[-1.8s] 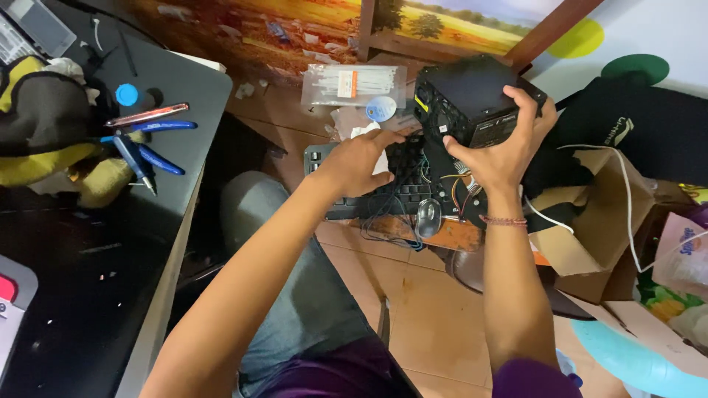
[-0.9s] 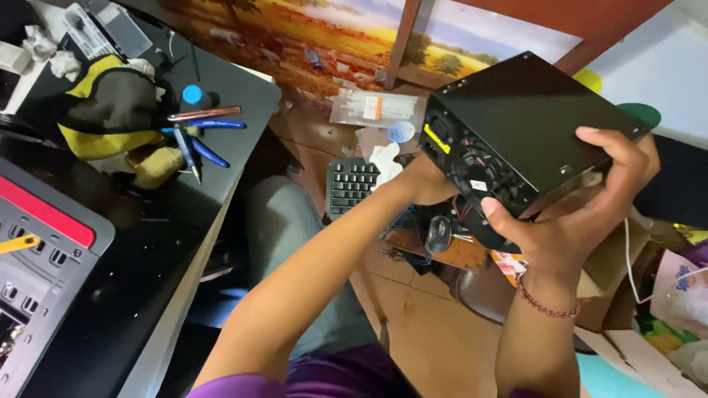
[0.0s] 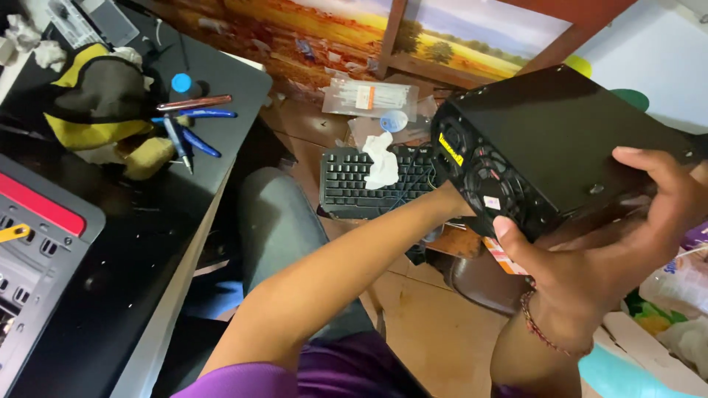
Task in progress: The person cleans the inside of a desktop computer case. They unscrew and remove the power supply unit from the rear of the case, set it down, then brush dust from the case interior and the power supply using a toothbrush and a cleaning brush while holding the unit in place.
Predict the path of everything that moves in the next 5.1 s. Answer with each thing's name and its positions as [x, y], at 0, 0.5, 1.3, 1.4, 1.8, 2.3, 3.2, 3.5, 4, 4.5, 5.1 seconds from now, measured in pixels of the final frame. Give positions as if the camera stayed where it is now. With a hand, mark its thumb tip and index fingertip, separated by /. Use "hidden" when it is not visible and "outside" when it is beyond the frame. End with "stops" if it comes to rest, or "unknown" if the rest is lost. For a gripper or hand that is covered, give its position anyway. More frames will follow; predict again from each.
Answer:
black power supply unit with cables: [548, 149] [540, 155] [501, 139] [487, 133] [382, 121] [200, 139] outside outside outside outside outside
left hand: [524, 215]/[545, 193] [509, 224]/[525, 206] [490, 221]/[499, 210] [480, 218]/[488, 206] [381, 235]/[385, 223] [138, 215]/[225, 147] outside outside outside outside outside
right hand: [499, 222]/[611, 182] [494, 228]/[601, 179] [462, 233]/[569, 162] [453, 232]/[556, 157] [356, 245]/[432, 141] [214, 272]/[235, 159] outside outside outside outside unknown

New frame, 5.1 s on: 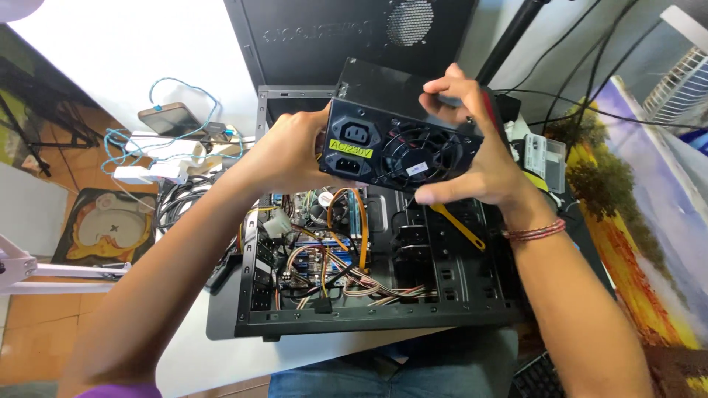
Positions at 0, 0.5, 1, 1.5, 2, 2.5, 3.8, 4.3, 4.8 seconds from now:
black power supply unit with cables: [400, 127] [401, 108] [451, 89] [478, 96] [449, 121] [465, 108] [407, 114] [404, 133] [407, 142]
left hand: [356, 189]/[350, 131] [365, 157]/[362, 94] [365, 139]/[394, 60] [340, 130]/[347, 106] [329, 112]/[325, 113] [323, 104]/[308, 113] [319, 127]/[356, 60] [305, 163]/[355, 109] [340, 187]/[346, 118]
right hand: [419, 197]/[430, 91] [394, 176]/[455, 91] [432, 140]/[498, 88] [443, 144]/[525, 81] [416, 165]/[480, 93] [434, 162]/[501, 105] [457, 112]/[424, 106] [461, 103]/[422, 109] [455, 98]/[419, 122]

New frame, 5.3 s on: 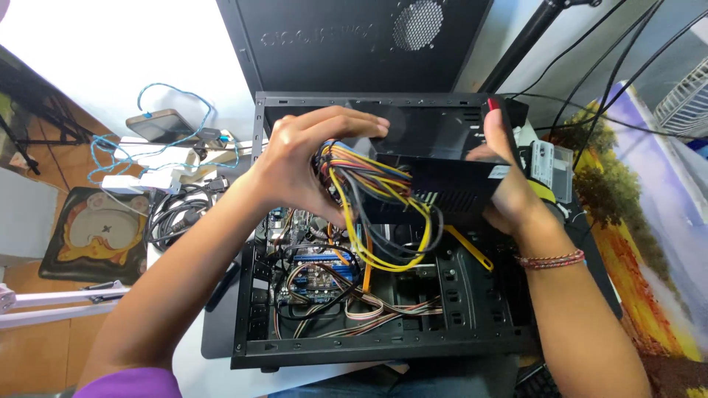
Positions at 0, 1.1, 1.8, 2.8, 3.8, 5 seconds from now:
black power supply unit with cables: [426, 166] [389, 157] [395, 142] [399, 167] [398, 173] [398, 178]
left hand: [363, 212]/[377, 131] [351, 186]/[359, 110] [339, 86]/[373, 54] [390, 117]/[402, 88] [403, 118]/[408, 98] [403, 125]/[406, 105]
right hand: [503, 135]/[485, 178] [399, 192]/[401, 109] [376, 181]/[419, 126] [365, 184]/[426, 163] [365, 190]/[424, 158] [367, 192]/[425, 162]

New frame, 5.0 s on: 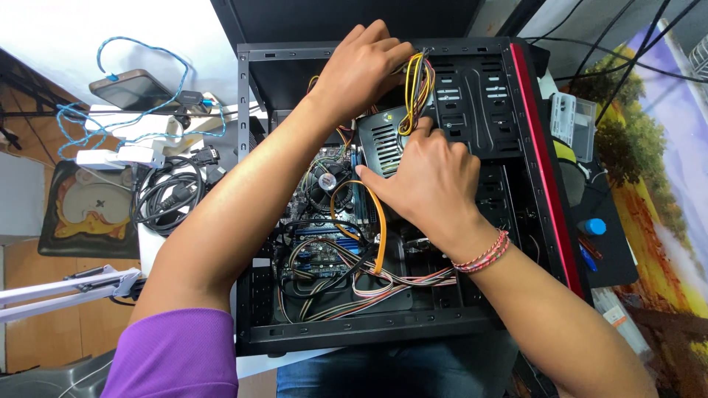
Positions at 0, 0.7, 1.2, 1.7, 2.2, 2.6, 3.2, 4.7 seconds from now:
black power supply unit with cables: [398, 149] [395, 151] [395, 149] [393, 141] [392, 139] [391, 142] [391, 147] [411, 173]
left hand: [402, 83]/[405, 57] [400, 76]/[404, 50] [403, 84]/[396, 58] [397, 77]/[399, 52] [368, 64]/[371, 48] [370, 119]/[386, 94] [380, 117]/[387, 96] [485, 207]/[488, 199]
right hand: [362, 171]/[430, 129] [354, 173]/[424, 145] [359, 168]/[422, 145] [354, 154]/[420, 122] [354, 156]/[420, 125] [351, 158]/[421, 127] [351, 163]/[417, 128] [490, 242]/[500, 225]

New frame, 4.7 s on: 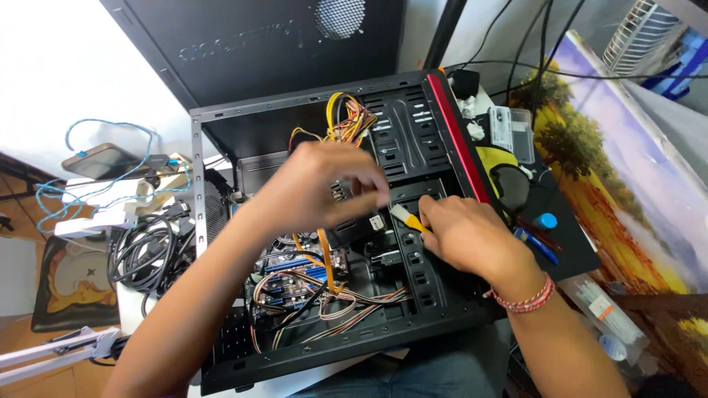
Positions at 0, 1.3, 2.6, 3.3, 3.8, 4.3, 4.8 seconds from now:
yellow-handled cleaning brush: [415, 223] [492, 222] [455, 228] [418, 200] stops
red toothbrush: [537, 232] hidden [539, 192] [350, 136] [357, 160] stops
orange SATA cable: [326, 252] [326, 252] [326, 252] [326, 252] [326, 252] [304, 281] [299, 282]
left hand: [382, 202]/[383, 196] [474, 217]/[485, 206] [439, 216]/[450, 212] [314, 140]/[309, 113] [306, 177]/[280, 161] [292, 271]/[285, 262] [303, 269]/[291, 245]
right hand: [425, 237]/[431, 220] [526, 226]/[529, 220] [560, 202]/[556, 192] [353, 132]/[379, 131] [354, 174]/[382, 154] [357, 170]/[389, 155] [362, 167]/[375, 153]

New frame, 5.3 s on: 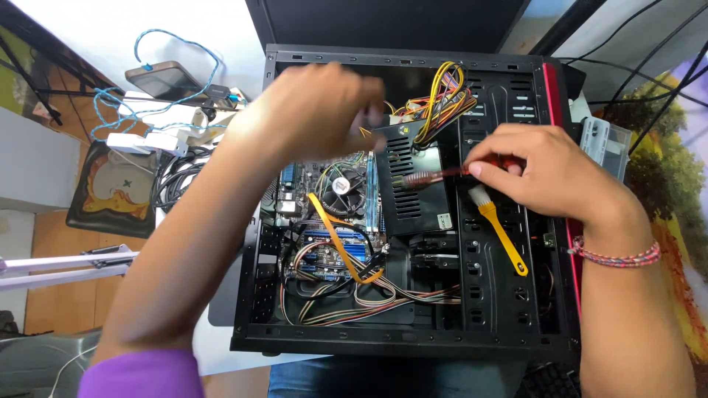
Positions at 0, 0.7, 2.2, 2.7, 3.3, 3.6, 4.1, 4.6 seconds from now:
red toothbrush: [459, 171] [467, 199] [462, 213] [474, 202] [462, 189] [463, 189] [482, 178] [475, 171]
left hand: [375, 156]/[367, 125] [420, 170]/[435, 117] [441, 154]/[429, 122] [399, 156]/[411, 114] [378, 178]/[381, 130] [378, 176]/[376, 132] [377, 180]/[384, 133] [378, 179]/[376, 136]
right hand: [474, 170]/[472, 162] [470, 205]/[481, 194] [465, 215]/[474, 209] [484, 207]/[496, 200] [465, 196]/[494, 194] [468, 195]/[494, 190] [480, 185]/[507, 175] [478, 177]/[498, 165]

